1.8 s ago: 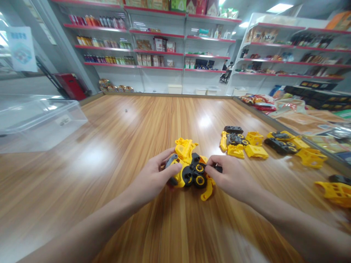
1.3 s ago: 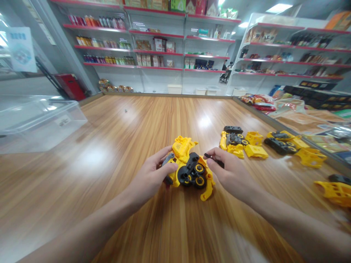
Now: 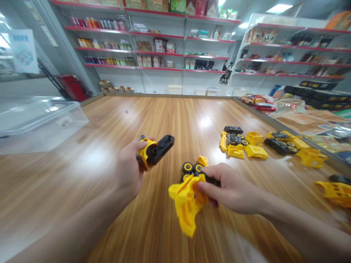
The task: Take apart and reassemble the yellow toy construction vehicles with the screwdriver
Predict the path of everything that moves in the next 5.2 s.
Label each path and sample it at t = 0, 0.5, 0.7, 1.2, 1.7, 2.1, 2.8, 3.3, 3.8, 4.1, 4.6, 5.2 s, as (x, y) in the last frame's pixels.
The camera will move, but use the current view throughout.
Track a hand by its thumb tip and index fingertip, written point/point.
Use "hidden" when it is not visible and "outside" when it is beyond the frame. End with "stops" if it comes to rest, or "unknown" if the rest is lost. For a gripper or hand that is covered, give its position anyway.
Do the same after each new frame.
black screwdriver: (211, 180) (210, 211) (211, 213) (208, 205) (221, 159) (220, 155) (216, 161) (217, 168) (214, 169) (210, 171) (208, 167) (209, 171)
flat yellow base plate: (185, 206) (199, 241) (200, 241) (191, 233) (199, 172) (186, 169) (180, 168) (180, 180) (180, 191) (180, 191) (179, 186) (178, 187)
yellow upper body with bracket: (178, 191) (184, 246) (183, 244) (177, 227) hidden hidden (179, 157) (188, 173) (194, 191) (194, 191) (191, 185) (192, 185)
left hand: (148, 142)/(155, 141) (161, 151)/(155, 146) (164, 158)/(159, 148) (165, 154)/(163, 141) (190, 172)/(196, 170) (187, 175)/(191, 161) (187, 173)/(184, 156) (188, 180)/(192, 168) (183, 188)/(195, 183) (183, 188)/(196, 184) (184, 182)/(198, 175) (183, 181)/(197, 176)
right hand: (196, 185)/(203, 199) (204, 229)/(215, 229) (205, 231)/(216, 229) (198, 218)/(205, 222) (207, 155)/(217, 172) (210, 149)/(210, 149) (207, 158)/(214, 172) (203, 171)/(205, 169) (209, 179)/(208, 167) (204, 184)/(203, 169) (202, 176)/(201, 164) (201, 179)/(202, 171)

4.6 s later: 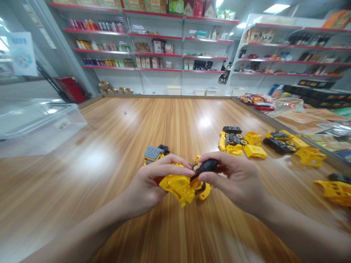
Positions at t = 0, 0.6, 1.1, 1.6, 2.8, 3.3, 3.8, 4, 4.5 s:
black screwdriver: (206, 167) (206, 172) (204, 177) (201, 170) (206, 172) (206, 174) (205, 175) (205, 175) (205, 170)
flat yellow base plate: (176, 188) (175, 189) (174, 187) (179, 165) (180, 176) (179, 177) (179, 177) (178, 175) (175, 170)
yellow upper body with bracket: (189, 186) (189, 187) (186, 186) (191, 165) (191, 169) (191, 169) (192, 170) (191, 167) (188, 162)
left hand: (181, 183)/(195, 176) (181, 182)/(195, 177) (180, 182)/(192, 176) (184, 174)/(188, 161) (182, 169)/(192, 175) (183, 169)/(189, 172) (182, 169)/(190, 171) (180, 170)/(191, 170) (176, 162)/(184, 166)
right hand: (199, 177)/(198, 165) (199, 180)/(200, 172) (200, 186)/(198, 176) (200, 162)/(203, 180) (196, 176)/(197, 179) (196, 181)/(194, 174) (197, 181)/(196, 184) (197, 180)/(197, 183) (200, 172)/(196, 174)

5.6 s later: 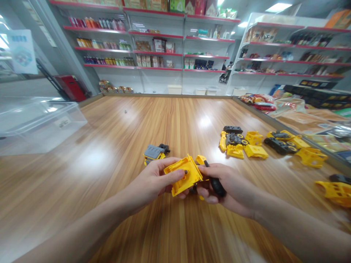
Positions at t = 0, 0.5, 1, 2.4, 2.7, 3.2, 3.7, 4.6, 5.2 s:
black screwdriver: (216, 183) (216, 186) (215, 184) (209, 167) (207, 169) (208, 171) (210, 173) (208, 174) (211, 175)
flat yellow base plate: (183, 175) (180, 171) (185, 167) (172, 172) (172, 172) (175, 170) (177, 171) (179, 172) (181, 168)
yellow upper body with bracket: hidden (192, 168) (196, 170) (185, 163) (185, 162) (186, 164) (189, 164) (191, 166) (195, 168)
left hand: (186, 171)/(193, 172) (183, 168)/(189, 163) (193, 185)/(194, 161) (175, 159)/(190, 172) (175, 158)/(191, 170) (179, 162)/(191, 173) (183, 166)/(193, 170) (189, 172)/(191, 171) (191, 180)/(187, 166)
right hand: (199, 168)/(194, 178) (197, 166)/(197, 180) (198, 161)/(196, 178) (204, 169)/(203, 160) (203, 173)/(201, 163) (202, 174)/(201, 163) (201, 170)/(200, 163) (199, 170)/(196, 172) (195, 174)/(197, 180)

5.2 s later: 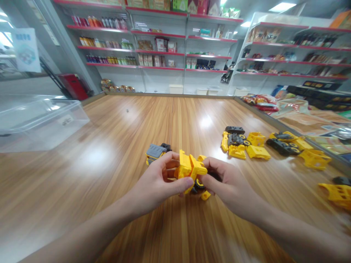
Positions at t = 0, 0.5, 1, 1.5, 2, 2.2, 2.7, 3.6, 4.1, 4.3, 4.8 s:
black screwdriver: (213, 175) (214, 175) (215, 176) (215, 174) (218, 170) (221, 170) (214, 173) (210, 170) (206, 174) (208, 173) (211, 171)
flat yellow base plate: (183, 167) (184, 167) (185, 168) (183, 166) (176, 166) (184, 168) (187, 169) (167, 166) (167, 174) (169, 174) (177, 177)
yellow upper body with bracket: (197, 168) (198, 169) (199, 169) (194, 165) (187, 161) (195, 166) (197, 166) (180, 161) (182, 168) (184, 168) (190, 171)
left hand: (193, 180)/(189, 166) (193, 181)/(192, 166) (194, 183)/(195, 167) (190, 173)/(192, 165) (180, 159)/(191, 167) (191, 174)/(193, 165) (195, 181)/(195, 165) (170, 160)/(185, 159) (176, 170)/(193, 171) (176, 168)/(191, 170) (178, 168)/(190, 172)
right hand: (198, 174)/(199, 180) (198, 175)/(201, 180) (199, 173)/(204, 181) (200, 172)/(203, 178) (204, 166)/(205, 168) (200, 167)/(196, 161) (196, 177)/(188, 165) (202, 169)/(199, 168) (195, 176)/(199, 172) (197, 170)/(199, 173) (204, 168)/(201, 162)

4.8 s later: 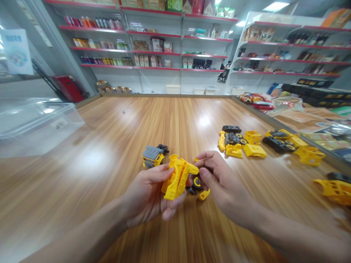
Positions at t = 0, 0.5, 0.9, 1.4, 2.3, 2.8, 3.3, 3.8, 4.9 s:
black screwdriver: (207, 171) (205, 174) (206, 177) hidden hidden hidden hidden hidden (206, 158)
flat yellow base plate: (173, 179) (174, 179) (175, 182) (175, 183) (176, 185) (175, 186) (176, 184) (172, 178) (182, 171)
yellow upper body with bracket: (186, 172) (186, 171) (190, 175) (192, 176) (193, 178) (193, 178) (193, 177) (185, 172) (195, 169)
left hand: (175, 169)/(186, 173) (175, 169)/(184, 173) (176, 174)/(187, 175) (179, 174)/(187, 174) (178, 176)/(189, 174) (179, 177)/(189, 175) (178, 176)/(189, 175) (174, 170)/(186, 173) (184, 171)/(191, 169)
right hand: (200, 168)/(197, 163) (194, 177)/(191, 180) (191, 178)/(190, 186) (191, 179)/(191, 188) (189, 182)/(191, 187) (189, 189)/(192, 185) (190, 187)/(192, 186) (191, 181)/(197, 180) (196, 161)/(191, 164)

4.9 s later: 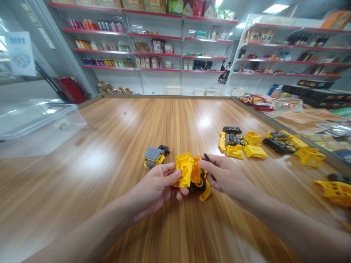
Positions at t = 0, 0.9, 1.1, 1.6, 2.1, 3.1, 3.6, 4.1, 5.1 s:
toy truck cab with black chassis: (156, 156) (156, 156) (156, 156) (156, 156) (156, 156) (156, 156) (156, 156) (156, 156) (159, 144)
black screwdriver: (207, 159) (218, 158) (217, 158) (216, 157) (218, 149) (212, 174) (212, 159) (209, 166) (217, 165)
flat yellow base plate: (183, 171) (169, 159) (165, 161) (169, 170) (171, 175) (171, 178) stops
yellow upper body with bracket: (196, 169) (201, 159) (200, 158) (199, 158) (200, 155) (187, 163) (186, 141) (184, 155) (187, 155)
left hand: (185, 172)/(192, 170) (172, 163)/(165, 162) (168, 165)/(164, 164) (176, 173)/(172, 166) (169, 176)/(174, 166) (181, 168)/(182, 163) (178, 149)/(184, 146) (176, 155)/(183, 155) (165, 154)/(160, 147)
right hand: (197, 161)/(192, 165) (208, 151)/(212, 159) (207, 150)/(208, 156) (207, 150)/(202, 151) (209, 148)/(204, 148) (202, 174)/(191, 159) (207, 157)/(203, 155) (203, 165)/(203, 161) (206, 160)/(207, 168)

